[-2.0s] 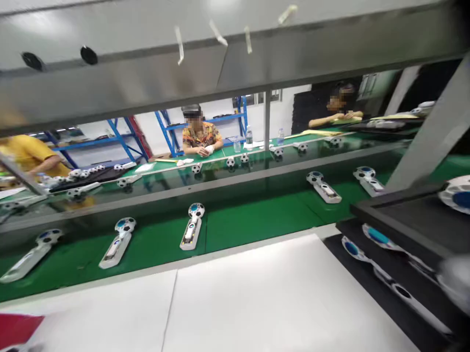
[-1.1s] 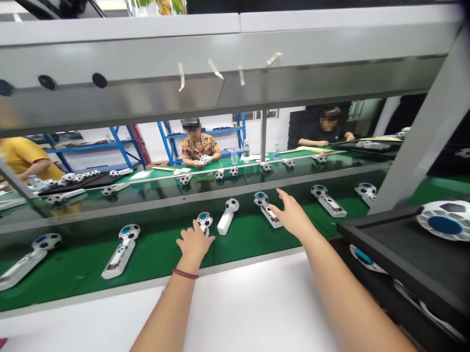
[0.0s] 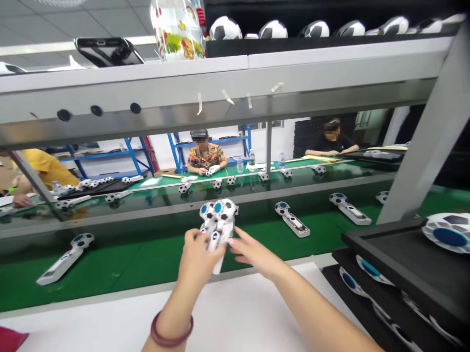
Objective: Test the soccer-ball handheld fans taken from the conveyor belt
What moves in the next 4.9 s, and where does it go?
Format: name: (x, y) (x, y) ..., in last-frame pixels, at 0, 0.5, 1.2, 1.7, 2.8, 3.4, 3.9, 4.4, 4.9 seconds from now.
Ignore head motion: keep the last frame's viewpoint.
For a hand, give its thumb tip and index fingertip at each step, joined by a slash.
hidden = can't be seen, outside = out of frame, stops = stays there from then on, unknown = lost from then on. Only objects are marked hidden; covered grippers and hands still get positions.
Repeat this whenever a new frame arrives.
soccer-ball handheld fan: (209, 227) hidden (204, 263) (209, 271) (218, 271) stops
soccer-ball handheld fan: (222, 233) (243, 251) (247, 260) (244, 261) stops
left hand: (220, 243)/(212, 245) (218, 236)/(211, 219) (217, 255)/(213, 248) (220, 276)/(217, 264) (224, 281)/(218, 263) (227, 288)/(219, 264) stops
right hand: (231, 237)/(231, 225) (236, 250)/(230, 233) (244, 254)/(242, 243) (241, 273)/(241, 261) (241, 277)/(241, 260) (242, 284)/(240, 259) stops

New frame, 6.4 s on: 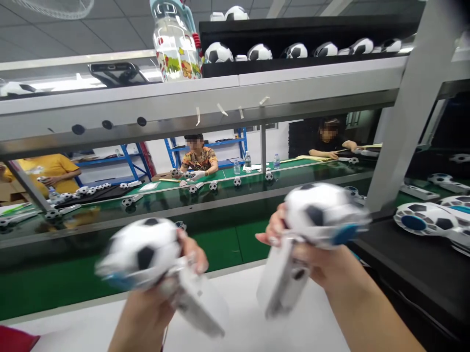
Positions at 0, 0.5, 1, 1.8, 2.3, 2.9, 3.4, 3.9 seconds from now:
soccer-ball handheld fan: (143, 248) (143, 248) (143, 248) (205, 232) (238, 223) (243, 231) (244, 234) (245, 236)
soccer-ball handheld fan: (167, 276) (153, 245) (145, 229) (176, 242) stops
soccer-ball handheld fan: (305, 244) (304, 220) (304, 205) (271, 217) stops

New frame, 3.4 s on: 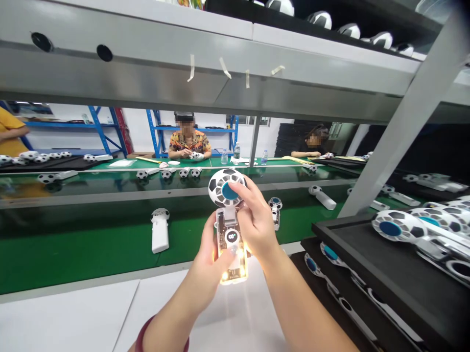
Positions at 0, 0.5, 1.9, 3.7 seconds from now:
soccer-ball handheld fan: (230, 227) (231, 229) (224, 225) (171, 223)
soccer-ball handheld fan: (159, 230) (159, 230) (159, 230) (224, 220)
left hand: (236, 239)/(221, 210) (239, 243)/(225, 211) (233, 250)/(222, 209) (178, 217)/(174, 218)
right hand: (244, 209)/(226, 186) (246, 208)/(228, 185) (233, 198)/(235, 174) (238, 233)/(232, 228)

